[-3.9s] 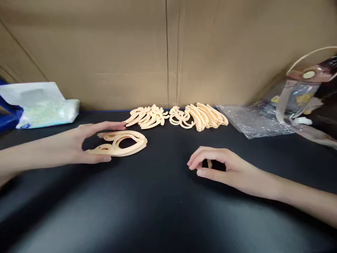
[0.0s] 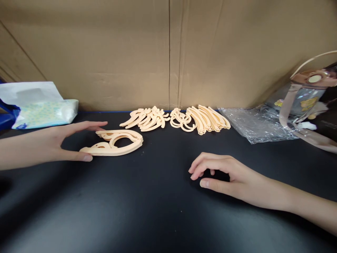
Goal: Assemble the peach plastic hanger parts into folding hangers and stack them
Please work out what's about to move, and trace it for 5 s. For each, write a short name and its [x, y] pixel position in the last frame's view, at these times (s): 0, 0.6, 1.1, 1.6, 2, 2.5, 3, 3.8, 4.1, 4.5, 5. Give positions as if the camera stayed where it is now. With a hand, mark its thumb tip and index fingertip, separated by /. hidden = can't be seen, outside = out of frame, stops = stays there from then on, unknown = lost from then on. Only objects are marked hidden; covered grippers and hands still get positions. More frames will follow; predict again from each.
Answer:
peach hanger end piece with notch: hidden hidden hidden hidden [160, 122] [163, 122] [178, 163] [179, 175] [177, 177] [177, 180] [177, 180]
peach hanger end piece with notch: hidden hidden hidden hidden hidden hidden hidden [162, 121] [159, 125] [169, 141] [172, 169]
right hand: [198, 183]/[194, 185] [198, 183]/[194, 185] [198, 183]/[194, 185] [201, 186]/[195, 188] [201, 188]/[195, 188] [200, 179]/[194, 177] [201, 161]/[196, 156] [167, 118]/[167, 119] [169, 118]/[169, 118] [179, 128]/[179, 128] [181, 126]/[184, 127]

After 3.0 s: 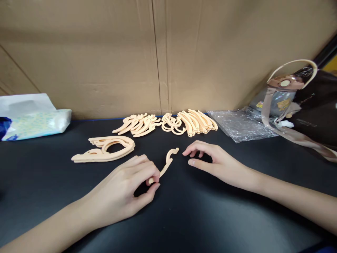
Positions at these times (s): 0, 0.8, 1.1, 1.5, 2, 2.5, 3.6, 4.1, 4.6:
peach hanger end piece with notch: [166, 165] [167, 176] [166, 178] stops
peach hanger end piece with notch: hidden [153, 126] [150, 130] [159, 144] [160, 169] [160, 168] [160, 190] stops
peach hanger hook: hidden hidden hidden hidden [176, 130] [175, 133] [172, 158] [168, 169] [169, 170]
left hand: [152, 179]/[154, 188] [151, 191]/[161, 192] [151, 193]/[159, 192] [144, 171]/[157, 165] [157, 189]/[165, 170] [159, 185]/[167, 171] [155, 168]/[165, 147] [159, 177]/[168, 167] [158, 180]/[169, 171]
right hand: [188, 162]/[183, 158] [158, 123]/[159, 124] [160, 123]/[160, 123] [168, 132]/[169, 133] [171, 131]/[174, 131] [175, 124]/[179, 126] [181, 159]/[183, 165] [175, 168]/[177, 172] [203, 115]/[205, 119]

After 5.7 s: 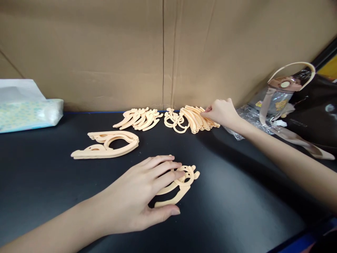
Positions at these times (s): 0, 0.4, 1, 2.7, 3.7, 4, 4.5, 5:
peach hanger hook: [183, 182] [184, 184] [178, 178] stops
peach curved grooved hanger arm: [210, 117] [187, 141] [189, 147] [189, 147] [189, 147] [189, 147] [189, 147] [187, 145]
peach curved grooved hanger arm: hidden hidden [211, 116] [211, 115] [158, 149] [169, 160] [190, 140] [188, 141]
left hand: [178, 208]/[186, 178] [177, 204]/[187, 179] [174, 193]/[182, 173] [174, 194]/[182, 173] [164, 151]/[154, 175] [172, 164]/[165, 172] [168, 169]/[174, 151] [169, 174]/[173, 157]
right hand: [204, 113]/[208, 117] [194, 143]/[200, 146] [211, 115]/[211, 118] [213, 115]/[213, 116] [188, 149]/[176, 148] [188, 157]/[184, 149] [202, 147]/[202, 149] [196, 153]/[193, 147]

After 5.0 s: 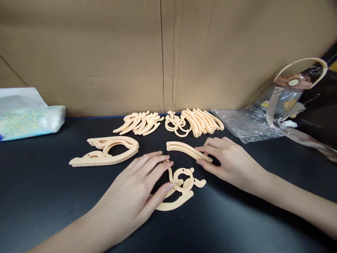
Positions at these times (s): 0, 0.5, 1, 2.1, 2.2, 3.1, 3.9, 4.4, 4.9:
peach hanger hook: [176, 187] [177, 191] [176, 191] [190, 169] [191, 163] [203, 134] [198, 139] [201, 135] [200, 142]
peach curved grooved hanger arm: [189, 151] [186, 151] [186, 152] [184, 150] [184, 150] [187, 156] [185, 160] [193, 162] [169, 188]
left hand: [169, 184]/[174, 164] [154, 175]/[172, 170] [162, 173]/[171, 170] [170, 182]/[178, 178] [174, 180]/[178, 176] [164, 167]/[166, 165] [169, 170]/[166, 169] [163, 157]/[162, 162] [159, 147]/[164, 155]
right hand: [199, 158]/[195, 153] [198, 154]/[192, 149] [196, 155]/[194, 148] [203, 158]/[200, 154] [203, 165]/[202, 152] [205, 139]/[197, 139] [197, 159]/[186, 142] [201, 150]/[189, 137] [203, 144]/[190, 139]

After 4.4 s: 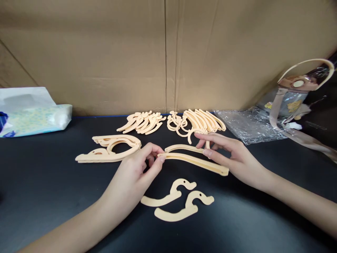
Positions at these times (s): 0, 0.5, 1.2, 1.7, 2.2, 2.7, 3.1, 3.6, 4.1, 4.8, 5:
peach hanger hook: [202, 135] [200, 141] [200, 142] [197, 146] [195, 150] [193, 151] [197, 147] [166, 134] [165, 138] [173, 148] [174, 149]
peach curved grooved hanger arm: [194, 161] [170, 186] [163, 181] [158, 177] [155, 178] [154, 177] [149, 179] [148, 170] [140, 184] [137, 193] [136, 194]
peach curved grooved hanger arm: [186, 147] [186, 147] [186, 147] [186, 147] [186, 147] [186, 147] [186, 147] [187, 147] [192, 161] [190, 171] [190, 171]
left hand: [164, 155]/[163, 160] [161, 145]/[166, 154] [169, 163]/[174, 174] [171, 176]/[162, 192] [181, 186]/[180, 193] [185, 187]/[182, 188] [178, 179]/[179, 175] [167, 159]/[164, 155] [166, 152]/[162, 164] [169, 161]/[171, 164] [170, 160]/[173, 165]
right hand: [202, 150]/[191, 136] [204, 144]/[192, 138] [196, 163]/[187, 153] [193, 171]/[187, 157] [192, 176]/[185, 163] [187, 181]/[187, 171] [190, 168]/[177, 163] [195, 153]/[191, 146] [195, 158]/[207, 168] [194, 169]/[204, 174] [194, 169]/[204, 174]

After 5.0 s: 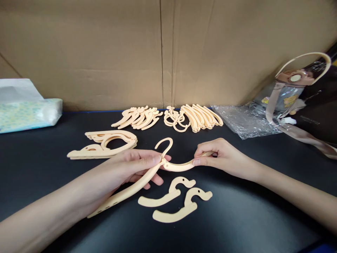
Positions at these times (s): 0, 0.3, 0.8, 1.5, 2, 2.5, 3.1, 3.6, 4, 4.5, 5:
peach hanger end piece with notch: [170, 196] [170, 196] [170, 196] [170, 196] [170, 196] [170, 196] [170, 196] [172, 193] [175, 182] [170, 192] [160, 170]
peach hanger hook: [171, 143] [170, 143] [163, 141] [162, 139] [179, 105] [210, 116] [206, 137] stops
peach curved grooved hanger arm: [132, 190] [131, 196] [134, 192] [135, 184] [159, 157] [181, 159] [188, 168] stops
peach curved grooved hanger arm: [187, 166] [186, 168] [186, 168] [186, 164] [202, 137] [216, 150] [225, 157] [239, 157] stops
left hand: [166, 155]/[169, 160] [164, 159]/[167, 162] [167, 164]/[166, 168] [166, 163]/[165, 162] [166, 162]/[166, 159] [164, 170]/[172, 164] [174, 188]/[176, 163] [170, 191]/[178, 180] [176, 189]/[177, 178] [162, 180]/[171, 185] [160, 169]/[152, 185]
right hand: [190, 163]/[200, 168] [190, 162]/[200, 168] [189, 163]/[200, 169] [187, 160]/[197, 166] [205, 135]/[208, 143] [212, 160]/[223, 160] [224, 163]/[236, 160] [197, 188]/[196, 185] [191, 177]/[188, 180] [185, 177]/[192, 190] [196, 167]/[195, 178]

